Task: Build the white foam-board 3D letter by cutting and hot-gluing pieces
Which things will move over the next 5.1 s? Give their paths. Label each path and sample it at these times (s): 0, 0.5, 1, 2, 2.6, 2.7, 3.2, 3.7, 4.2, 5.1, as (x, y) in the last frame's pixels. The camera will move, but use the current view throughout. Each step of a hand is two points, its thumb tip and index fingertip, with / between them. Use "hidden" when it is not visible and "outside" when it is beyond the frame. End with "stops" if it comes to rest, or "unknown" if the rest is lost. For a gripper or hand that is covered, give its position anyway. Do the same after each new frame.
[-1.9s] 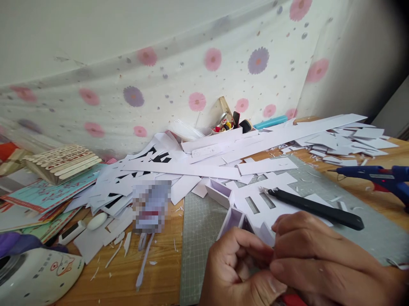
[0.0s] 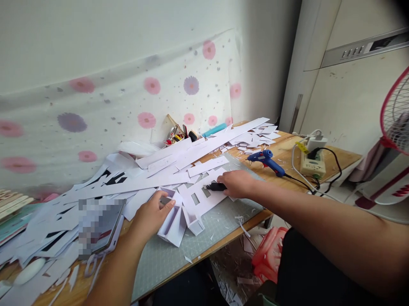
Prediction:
black utility knife: (217, 186) (231, 168) (227, 170) (227, 173) (229, 171) (231, 171) (218, 192) (225, 194) stops
white foam-board 3D letter: (195, 201) (200, 197) (195, 223) (199, 216) (201, 205) (180, 204) stops
white rectangular foam-board piece: (208, 166) (208, 166) (208, 166) (208, 166) (208, 166) (208, 166) (208, 166) (217, 168) (199, 178) (194, 224)
left hand: (173, 200)/(169, 197) (174, 198)/(169, 204) (156, 212)/(148, 221) (172, 199)/(172, 202) (175, 180)/(176, 170) (164, 175)/(163, 168) (156, 181)/(157, 183) (158, 180)/(158, 182) (161, 186)/(162, 186) (177, 205)/(178, 209)
right hand: (226, 192)/(221, 184) (237, 173)/(236, 168) (236, 175)/(230, 167) (234, 176)/(228, 170) (233, 175)/(229, 169) (233, 175)/(229, 168) (222, 197)/(210, 187) (224, 167)/(212, 165) (204, 171)/(200, 176) (204, 227)/(194, 224)

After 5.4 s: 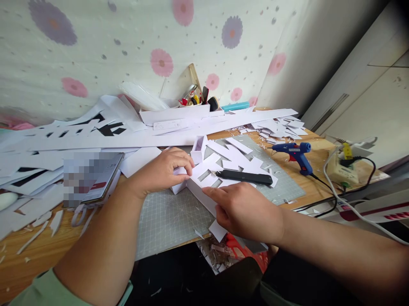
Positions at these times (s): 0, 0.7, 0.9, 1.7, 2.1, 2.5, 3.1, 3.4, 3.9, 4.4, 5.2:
black utility knife: (245, 177) (245, 177) (245, 177) (245, 177) (245, 177) (245, 177) (239, 173) (267, 163) (363, 201) (216, 203) (202, 204)
white rectangular foam-board piece: (204, 197) (201, 198) (202, 200) (209, 208) (212, 210) (219, 212) (239, 217) (237, 217) (222, 229) (229, 250) (233, 253)
left hand: (190, 175)/(190, 179) (188, 173)/(188, 178) (188, 173)/(188, 178) (202, 190)/(210, 193) (199, 186)/(208, 193) (207, 196)/(214, 201) (207, 195)/(212, 199) (206, 194)/(212, 198) (205, 195)/(211, 199) (205, 197)/(201, 206) (201, 198)/(197, 203)
right hand: (221, 208)/(205, 195) (219, 208)/(203, 198) (218, 209)/(203, 198) (221, 208)/(203, 197) (222, 215)/(208, 199) (222, 219)/(210, 204) (250, 178)/(229, 165) (276, 157)/(251, 152) (352, 207)/(287, 183) (216, 228)/(200, 215) (208, 235)/(195, 220)

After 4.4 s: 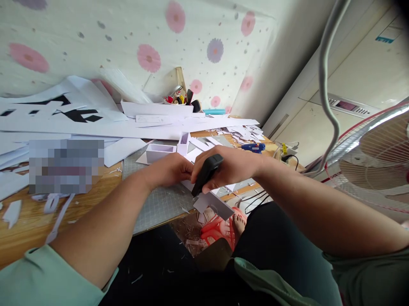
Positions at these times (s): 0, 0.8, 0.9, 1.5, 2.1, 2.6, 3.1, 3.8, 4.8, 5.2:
black utility knife: (206, 173) (195, 178) (191, 179) (191, 178) (229, 135) (219, 164) (223, 157) stops
white rectangular foam-board piece: (215, 202) (216, 203) (215, 203) (216, 205) (208, 200) (213, 200) (213, 152) (211, 149) (190, 139) (199, 140)
white foam-board offcut: hidden hidden hidden hidden hidden hidden hidden (256, 125) (238, 125) (227, 131)
left hand: (193, 179)/(188, 187) (189, 180)/(186, 184) (190, 180)/(185, 183) (192, 181)/(187, 181) (192, 180)/(197, 183) (195, 179)/(198, 184) (191, 143)/(199, 142) (210, 163)/(211, 138) (197, 146)/(193, 125) (197, 142)/(198, 128)
right hand: (206, 191)/(194, 184) (199, 199)/(188, 191) (198, 199)/(186, 193) (203, 201)/(192, 195) (221, 148)/(208, 147) (224, 165)/(209, 168) (231, 142)/(221, 143) (233, 137)/(227, 139) (227, 131)/(227, 137) (222, 130)/(223, 123)

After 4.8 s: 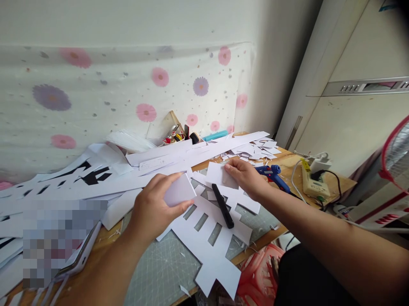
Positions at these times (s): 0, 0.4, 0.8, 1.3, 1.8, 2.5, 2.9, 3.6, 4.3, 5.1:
black utility knife: (222, 206) (222, 206) (222, 206) (222, 206) (222, 206) (222, 206) (222, 204) (230, 184) (212, 199) (208, 207)
blue hot glue gun: (272, 174) (272, 174) (272, 174) (268, 169) (253, 175) (268, 176) stops
white rectangular foam-board piece: (179, 190) (190, 189) (173, 182) (176, 182) (180, 181) (176, 178) (179, 179) (181, 182) stops
left hand: (188, 196)/(180, 174) (187, 193)/(187, 174) (170, 179)/(165, 179) (172, 179)/(169, 186) (175, 180)/(167, 185) (172, 179)/(165, 184) (174, 179)/(167, 185) (172, 183)/(170, 183) (172, 187)/(173, 183) (172, 186)/(173, 182)
right hand: (223, 167)/(226, 173) (222, 161)/(223, 152) (263, 166)/(271, 175) (271, 177)/(272, 177) (238, 186)/(236, 183) (267, 162)/(274, 156) (211, 203)/(214, 186) (220, 192)/(219, 184) (204, 214)/(210, 197) (201, 218)/(209, 202)

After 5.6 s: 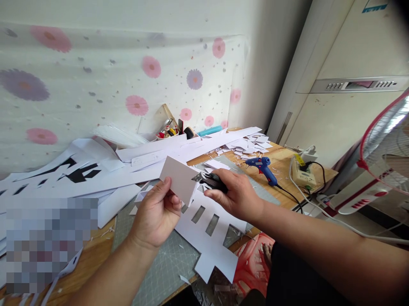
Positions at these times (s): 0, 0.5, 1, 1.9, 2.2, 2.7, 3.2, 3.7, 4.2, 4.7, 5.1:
black utility knife: (213, 181) (212, 190) (199, 206) (211, 185) (212, 185) (227, 161) (240, 170) stops
blue hot glue gun: (262, 167) (262, 167) (262, 167) (262, 167) (262, 167) (262, 167) (262, 167) (260, 164) (247, 186) (240, 198) (238, 200)
white rectangular foam-board piece: (179, 179) (179, 178) (175, 177) (179, 178) (180, 179) (172, 175) (174, 174) (183, 180) (176, 173) stops
left hand: (170, 181)/(171, 177) (169, 180)/(169, 175) (166, 178)/(167, 175) (169, 181)/(171, 176) (169, 181)/(171, 176) (167, 173)/(164, 181) (175, 177)/(171, 184) (181, 178)/(177, 182) (170, 177)/(168, 177) (167, 178)/(167, 174) (167, 177)/(168, 173)
right hand: (203, 194)/(208, 181) (203, 204)/(208, 189) (196, 221)/(204, 204) (204, 199)/(209, 184) (202, 198)/(209, 187) (222, 170)/(228, 170) (272, 152)/(272, 150) (260, 174)/(265, 174) (237, 204)/(236, 196) (231, 213)/(243, 213) (232, 214)/(245, 214)

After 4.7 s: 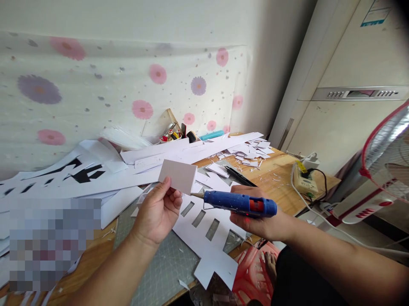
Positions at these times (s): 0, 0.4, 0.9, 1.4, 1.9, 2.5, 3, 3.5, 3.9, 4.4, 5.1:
blue hot glue gun: (240, 203) (239, 205) (243, 203) (250, 195) (259, 190) (257, 195) (258, 195) (249, 191) (249, 197) (249, 199) (164, 144)
white rectangular foam-board piece: (178, 177) (177, 177) (178, 178) (180, 180) (182, 182) (182, 183) (183, 189) (184, 189) (183, 189) (185, 193) (170, 190)
left hand: (170, 181)/(170, 177) (170, 180)/(171, 177) (170, 181)/(171, 177) (171, 182)/(172, 180) (173, 183)/(175, 181) (173, 182)/(177, 177) (180, 182)/(182, 182) (177, 183)/(184, 177) (177, 184)/(184, 178) (183, 183)/(183, 183) (158, 180)/(167, 175)
right hand: (232, 218)/(244, 218) (233, 219)/(245, 219) (234, 215)/(249, 216) (238, 209)/(254, 211) (241, 207)/(242, 203) (246, 212)/(252, 212) (247, 220)/(238, 200) (243, 217)/(243, 214) (246, 222)/(248, 216) (246, 223)/(249, 216) (160, 138)/(164, 165)

